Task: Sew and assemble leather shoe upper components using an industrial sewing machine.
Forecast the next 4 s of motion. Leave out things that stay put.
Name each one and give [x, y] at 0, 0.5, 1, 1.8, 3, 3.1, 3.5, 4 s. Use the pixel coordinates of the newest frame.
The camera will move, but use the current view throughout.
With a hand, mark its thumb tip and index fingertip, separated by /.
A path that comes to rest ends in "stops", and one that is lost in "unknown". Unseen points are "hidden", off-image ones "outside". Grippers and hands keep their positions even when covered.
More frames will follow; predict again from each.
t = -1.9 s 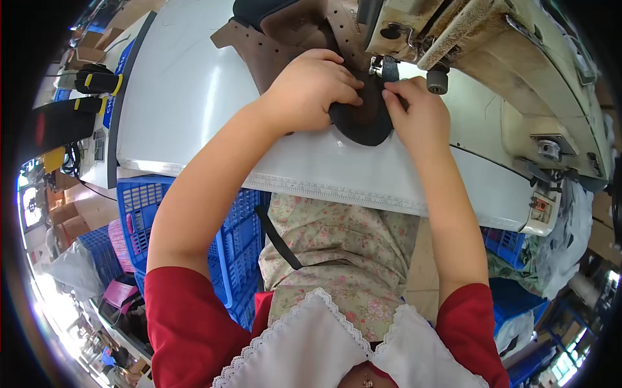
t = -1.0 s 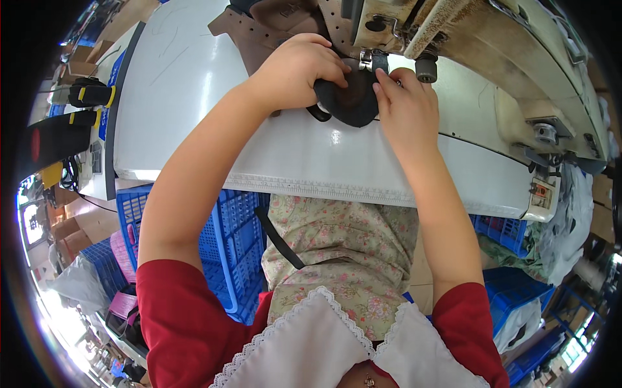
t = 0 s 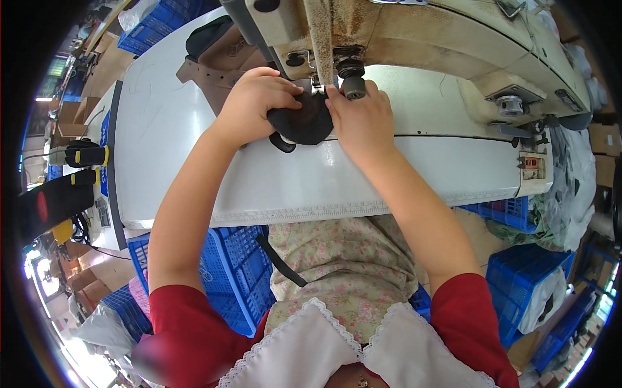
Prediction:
brown leather shoe upper: [248, 70] [243, 69] [230, 78] [233, 77] [239, 77] [240, 77] [232, 96] [237, 95]
grey sewing machine handwheel: [577, 120] [577, 120] [577, 120] [569, 94] [579, 109] stops
left hand: [279, 114]/[294, 106] [278, 115]/[293, 105] [270, 116]/[286, 106] [269, 117]/[288, 106] [273, 123]/[296, 111] [277, 123]/[299, 111] [281, 137]/[296, 116] [303, 124]/[303, 124]
right hand: [329, 106]/[337, 105] [328, 106]/[335, 105] [575, 123]/[571, 109] [577, 107]/[577, 107] [527, 172]/[528, 168] [541, 171]/[542, 168] [416, 171]/[425, 169] [277, 82]/[335, 25]

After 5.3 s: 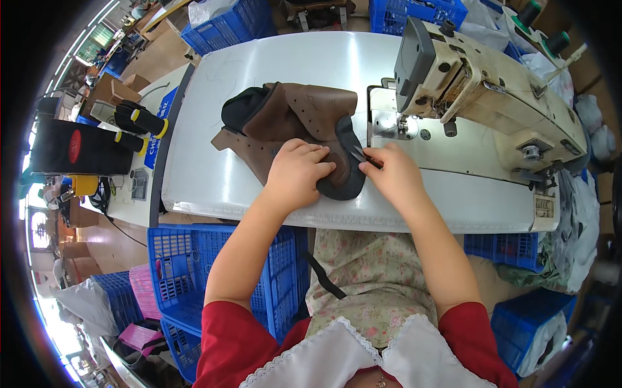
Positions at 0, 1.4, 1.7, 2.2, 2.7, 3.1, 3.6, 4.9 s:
brown leather shoe upper: [292, 131] [295, 122] [293, 121] [295, 125] [295, 130] [296, 133] [295, 134] [266, 157]
small thread snips: [365, 157] [371, 135] [354, 134] [372, 136] [362, 133] [359, 132] [356, 129] hidden
left hand: [312, 180]/[330, 166] [299, 160]/[318, 137] [294, 151]/[309, 132] [293, 164]/[307, 145] unknown
right hand: [362, 166]/[366, 154] [377, 148]/[381, 144] [362, 147]/[364, 139] [372, 147]/[374, 135] [357, 142]/[362, 132] [358, 141]/[361, 132] [355, 139]/[357, 128] [531, 206]/[538, 192]

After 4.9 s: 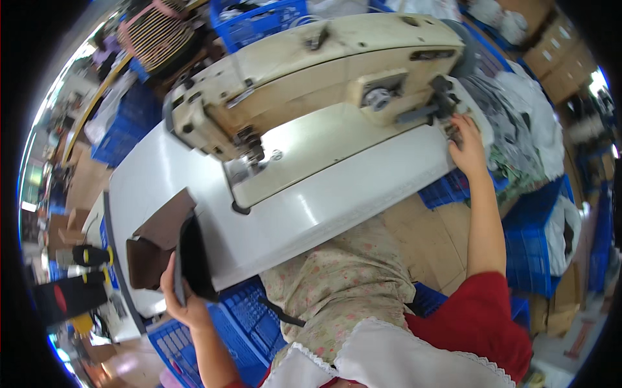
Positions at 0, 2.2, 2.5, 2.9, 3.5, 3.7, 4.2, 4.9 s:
brown leather shoe upper: [170, 250] [239, 228] [241, 222] [235, 221] [233, 222] [234, 222] [223, 216] [219, 213]
left hand: [181, 278]/[171, 259] [237, 170]/[232, 178] [226, 173]/[220, 181] [197, 185]/[190, 191] [188, 209]/[206, 206] [194, 212]/[207, 212] [280, 265]/[262, 222] [253, 242]/[242, 221]
right hand: [448, 139]/[448, 121] [287, 198]/[269, 179] [299, 229]/[269, 187] [288, 239]/[269, 191] [290, 220]/[261, 201] [290, 219]/[259, 201] [285, 223]/[258, 205] [275, 223]/[261, 203]

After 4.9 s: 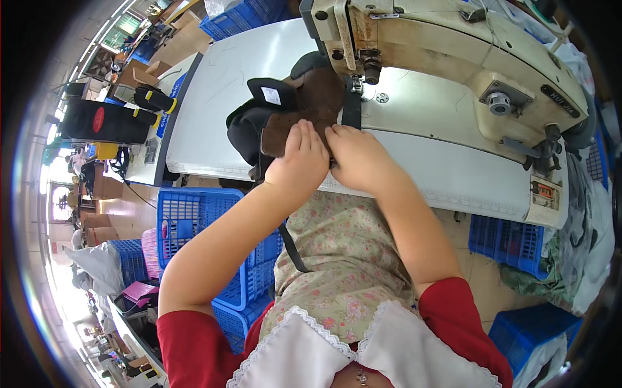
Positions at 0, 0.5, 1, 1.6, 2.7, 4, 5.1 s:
brown leather shoe upper: [294, 114] [302, 109] [311, 114] [311, 113] [312, 115] [307, 112] [307, 110]
left hand: [309, 157]/[311, 133] [299, 150]/[311, 127] [304, 157]/[320, 134] [307, 154]/[321, 130] [311, 154]/[324, 133] [317, 159]/[324, 138] [320, 159]/[327, 140]
right hand: [339, 155]/[337, 130] [343, 131]/[352, 117] [357, 124]/[363, 116] [361, 119]/[366, 109] [365, 120]/[368, 107] [341, 134]/[354, 109] unknown

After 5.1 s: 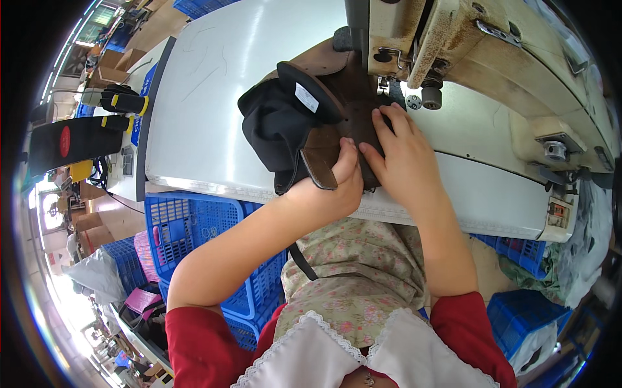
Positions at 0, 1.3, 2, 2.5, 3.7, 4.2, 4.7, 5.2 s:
brown leather shoe upper: [316, 112] [320, 141] [327, 145] [329, 144] [327, 126] [330, 113] [327, 101] [323, 103]
left hand: [335, 176]/[343, 152] [366, 98]/[368, 71] [349, 105]/[333, 63] [354, 97]/[344, 58] [359, 80]/[342, 44] [344, 55]/[339, 34] [370, 197]/[382, 164] [372, 145]/[380, 120]

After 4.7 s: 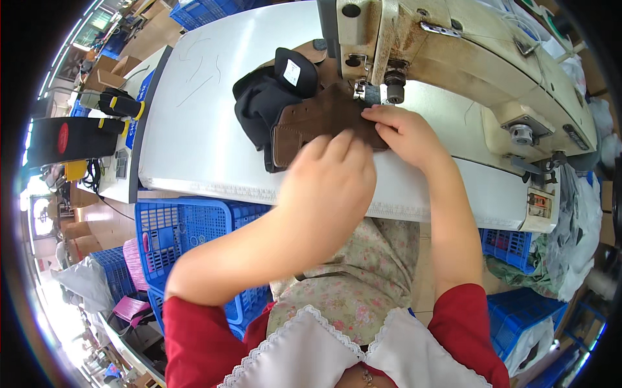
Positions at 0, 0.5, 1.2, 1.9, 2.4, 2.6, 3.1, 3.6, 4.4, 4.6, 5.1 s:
brown leather shoe upper: [309, 107] [305, 108] [305, 105] [304, 98] [304, 90] [305, 86] [306, 79] [307, 73] [313, 66] [315, 67] [323, 67]
left hand: [347, 187]/[357, 156] [350, 146]/[357, 122] [348, 152]/[358, 127] [350, 147]/[360, 124] [348, 139]/[358, 117] [345, 134]/[357, 114] [339, 126]/[346, 117] [328, 118]/[343, 110] [321, 101]/[337, 98] [327, 116]/[348, 106] [325, 108]/[346, 105]
right hand: [378, 126]/[367, 115] [390, 118]/[370, 110] [389, 121]/[372, 114] [389, 118]/[375, 110] [391, 118]/[373, 106] [394, 117]/[372, 103] [394, 114]/[374, 104] [393, 113]/[374, 101] [390, 109]/[370, 99] stops

